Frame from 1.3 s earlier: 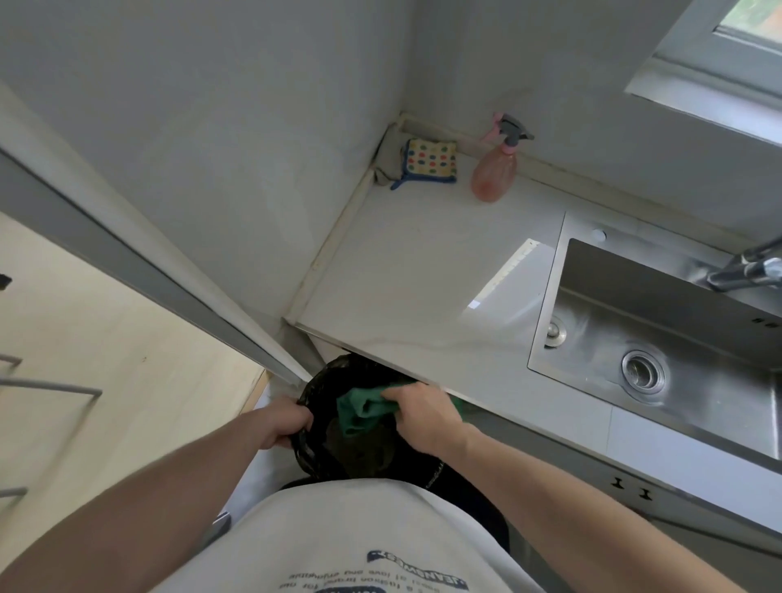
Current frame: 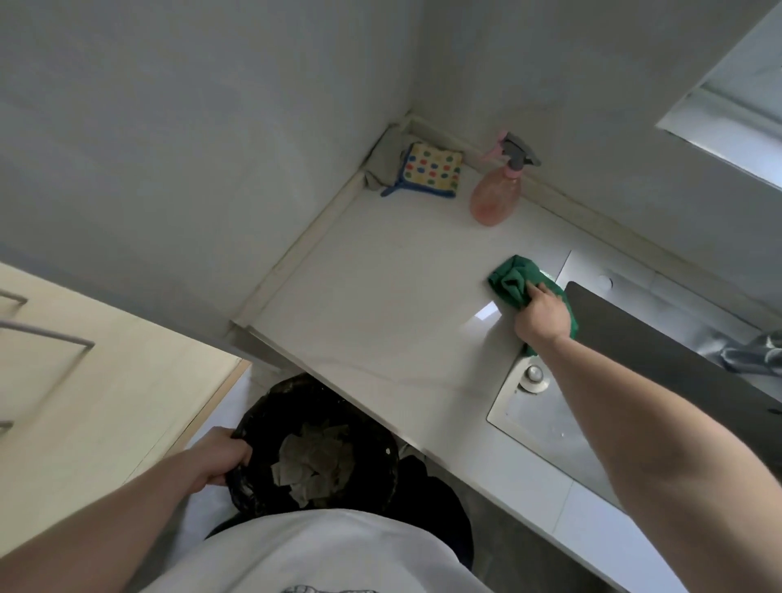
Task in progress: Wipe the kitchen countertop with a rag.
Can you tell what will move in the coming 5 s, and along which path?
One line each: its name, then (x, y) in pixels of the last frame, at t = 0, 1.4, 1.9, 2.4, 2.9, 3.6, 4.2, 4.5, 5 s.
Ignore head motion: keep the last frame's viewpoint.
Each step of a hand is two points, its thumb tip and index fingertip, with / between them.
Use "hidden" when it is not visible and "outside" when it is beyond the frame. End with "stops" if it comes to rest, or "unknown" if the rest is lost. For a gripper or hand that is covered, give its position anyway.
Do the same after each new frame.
green rag: (518, 281) (378, 359) (439, 272) (365, 338) (317, 376) (381, 225) (326, 303) (296, 379) (365, 352)
trash bin with black liner: (315, 450) (298, 450) (303, 446) (304, 444) (295, 446) (293, 446) (295, 440) (289, 450) (299, 455)
left hand: (236, 465)/(248, 461) (228, 444)/(243, 438) (226, 450)/(242, 446) (226, 453)/(241, 447) (221, 448)/(236, 440) (215, 454)/(234, 447) (219, 450)/(236, 444) (215, 453)/(231, 448) (223, 460)/(237, 450)
right hand: (532, 317)/(529, 284) (400, 379)/(388, 360) (452, 276)/(453, 269) (375, 352)/(355, 334) (354, 372)/(330, 360) (399, 225)/(397, 212) (344, 325)/(322, 306) (328, 391)/(306, 379) (405, 370)/(388, 346)

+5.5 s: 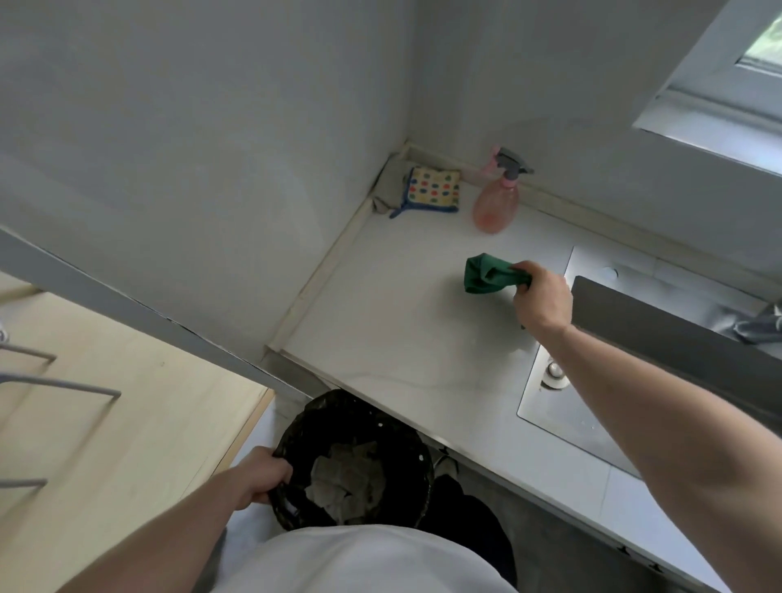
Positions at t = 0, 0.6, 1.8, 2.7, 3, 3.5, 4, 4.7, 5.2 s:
green rag: (492, 275) (487, 280) (402, 446) (384, 427) (358, 366) (353, 438) (456, 419) (654, 517) (547, 471)
trash bin with black liner: (352, 466) (356, 464) (354, 481) (374, 506) (345, 490) (341, 483) (395, 507) (495, 572) outside
left hand: (281, 481)/(290, 475) (282, 484)/(293, 477) (287, 481)/(302, 470) (304, 519)/(313, 511) (273, 495)/(284, 486) (275, 479)/(289, 471) (324, 513)/(337, 505) (425, 586)/(429, 579) outside
right hand: (530, 288)/(512, 267) (520, 313)/(499, 282) (450, 474)/(427, 430) (432, 428)/(406, 403) (389, 374)/(374, 346) (389, 446)/(362, 431) (488, 431)/(464, 402) (698, 564)/(658, 514) (573, 490)/(554, 454)

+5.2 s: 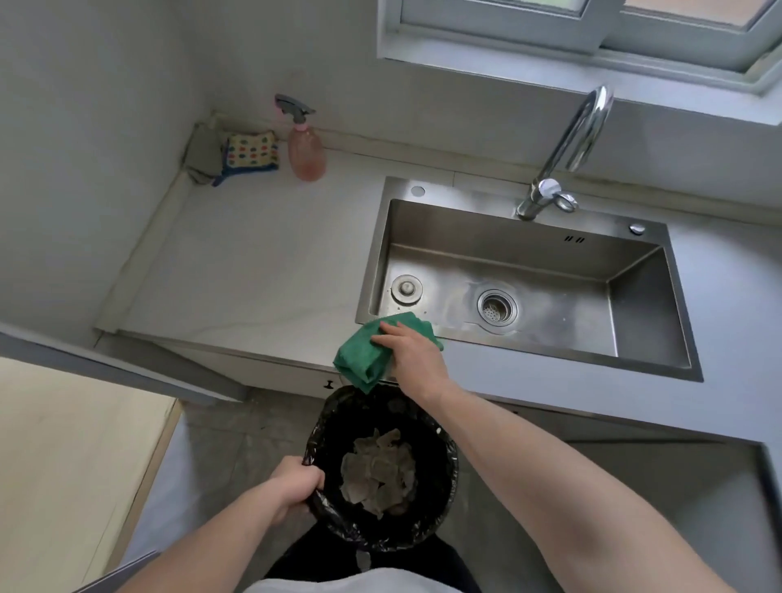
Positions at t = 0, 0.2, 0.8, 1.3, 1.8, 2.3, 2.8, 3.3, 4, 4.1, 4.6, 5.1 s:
green rag: (369, 351) (385, 359) (498, 372) (559, 387) (614, 394) (707, 381) (713, 349) outside (738, 259) (734, 268) (728, 325) (724, 398)
trash bin with black liner: (381, 467) (382, 467) (426, 465) (519, 486) (554, 488) (578, 495) (625, 496) (650, 501) (652, 495) (654, 499) (685, 501) (699, 503)
left hand: (318, 487)/(322, 483) (320, 482)/(323, 478) (367, 493)/(369, 488) (464, 517)/(472, 510) (497, 508)/(506, 501) (520, 504)/(528, 499) (573, 513)/(580, 507) (601, 520)/(605, 513) (601, 503)/(605, 493) (602, 504)/(607, 496) (630, 508)/(636, 502) (639, 503)/(645, 498)
right hand: (390, 359)/(373, 336) (415, 370)/(392, 353) (498, 374)/(507, 353) (556, 405)/(551, 366) (613, 414)/(601, 383) (725, 391)/(722, 373) (727, 358)/(719, 342) outside (739, 268)/(739, 257) (734, 277)/(734, 265) (734, 333)/(723, 319) (740, 404)/(719, 391)

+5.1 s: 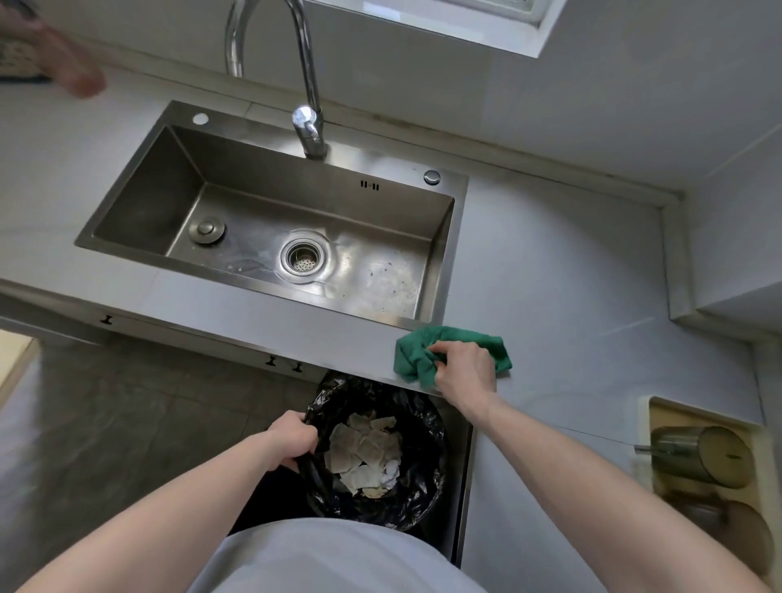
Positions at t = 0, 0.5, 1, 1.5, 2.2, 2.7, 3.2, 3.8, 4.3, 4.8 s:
green rag: (430, 350) (409, 380) (477, 271) (461, 285) (366, 419) (398, 357) (453, 348) (559, 402) (393, 433) (563, 400)
trash bin with black liner: (375, 452) (374, 457) (376, 460) (378, 459) (373, 463) (377, 458) (376, 459) (385, 462) (386, 473) (390, 462)
left hand: (304, 446)/(320, 443) (306, 450)/(320, 448) (305, 449)/(318, 446) (306, 446)/(317, 442) (305, 445)/(319, 445) (308, 449)/(321, 446) (305, 448)/(315, 447) (317, 450)/(325, 448) (327, 449)/(339, 446) (327, 449)/(336, 448)
right hand: (440, 357)/(430, 343) (429, 383)/(423, 365) (494, 278)/(493, 266) (456, 303)/(461, 282) (392, 422)/(381, 404) (414, 369)/(406, 356) (465, 360)/(467, 343) (558, 416)/(570, 406) (409, 443)/(407, 428) (576, 423)/(581, 407)

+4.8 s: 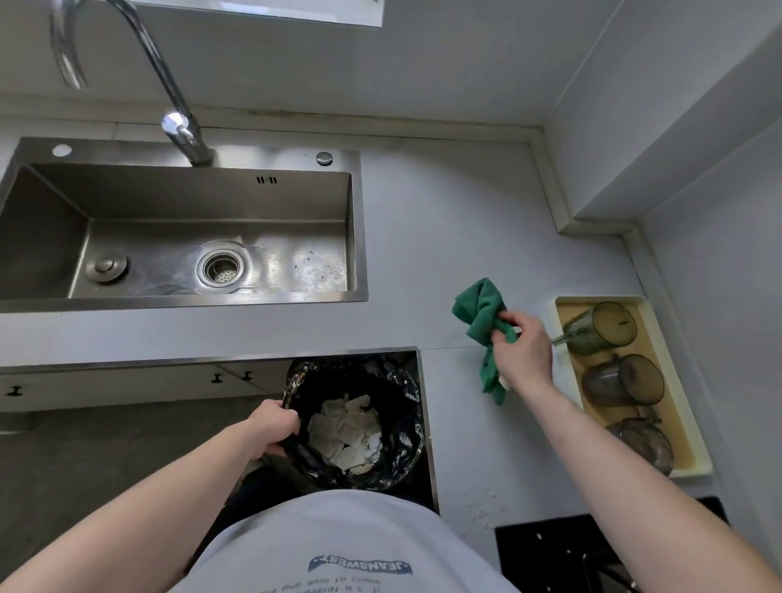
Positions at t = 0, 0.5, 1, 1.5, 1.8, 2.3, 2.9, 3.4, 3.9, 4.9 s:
green rag: (483, 318) (448, 369) (397, 331) (490, 230) (476, 224) (462, 231) (367, 336) (394, 305) (421, 264) (403, 166)
left hand: (290, 431)/(299, 428) (290, 432)/(300, 429) (284, 432)/(294, 430) (278, 433)/(290, 428) (282, 433)/(292, 426) (280, 433)/(291, 425) (278, 435)/(292, 428) (278, 437)/(290, 431) (275, 435)/(288, 428) (270, 432)/(287, 421)
right hand: (496, 333)/(498, 319) (459, 388)/(462, 374) (411, 337)/(409, 326) (503, 237)/(503, 229) (477, 228)/(486, 216) (463, 245)/(469, 225) (397, 349)/(370, 341) (412, 302)/(400, 288) (425, 289)/(433, 269) (423, 187)/(418, 160)

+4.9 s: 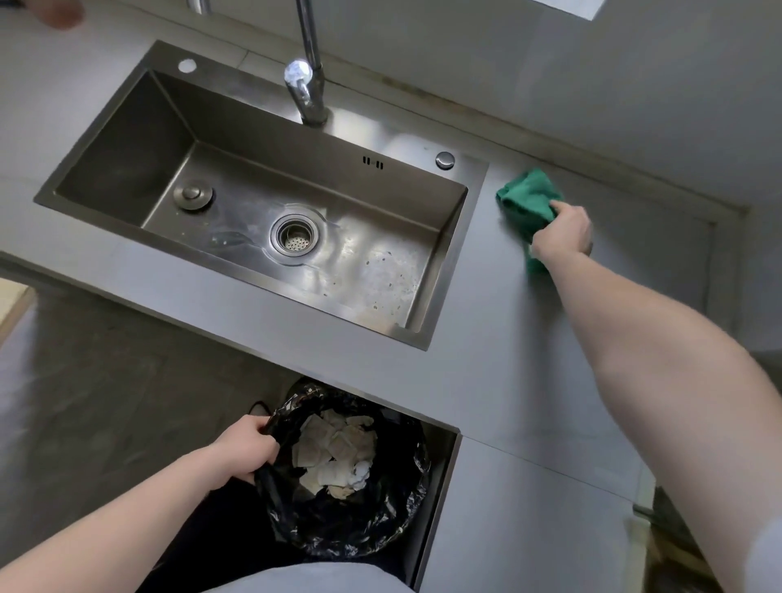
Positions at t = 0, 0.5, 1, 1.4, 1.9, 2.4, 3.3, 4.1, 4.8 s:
green rag: (529, 204) (492, 240) (395, 367) (385, 405) (518, 380) (436, 425) (401, 435) (476, 446) (495, 514)
trash bin with black liner: (343, 468) (345, 469) (341, 473) (335, 481) (339, 488) (342, 481) (343, 482) (348, 483) (334, 493)
left hand: (265, 454)/(286, 446) (265, 456)/(285, 448) (263, 463)/(280, 459) (262, 464)/(275, 462) (263, 469)/(278, 469) (268, 467)/(282, 464) (274, 466)/(287, 461) (277, 466)/(289, 463) (274, 455)/(286, 455)
right hand: (544, 239)/(552, 203) (507, 275)/(496, 250) (424, 401)/(403, 384) (429, 437)/(406, 406) (524, 431)/(538, 385) (473, 475)/(456, 437) (427, 484)/(418, 449) (476, 506)/(490, 473) (490, 571)/(510, 540)

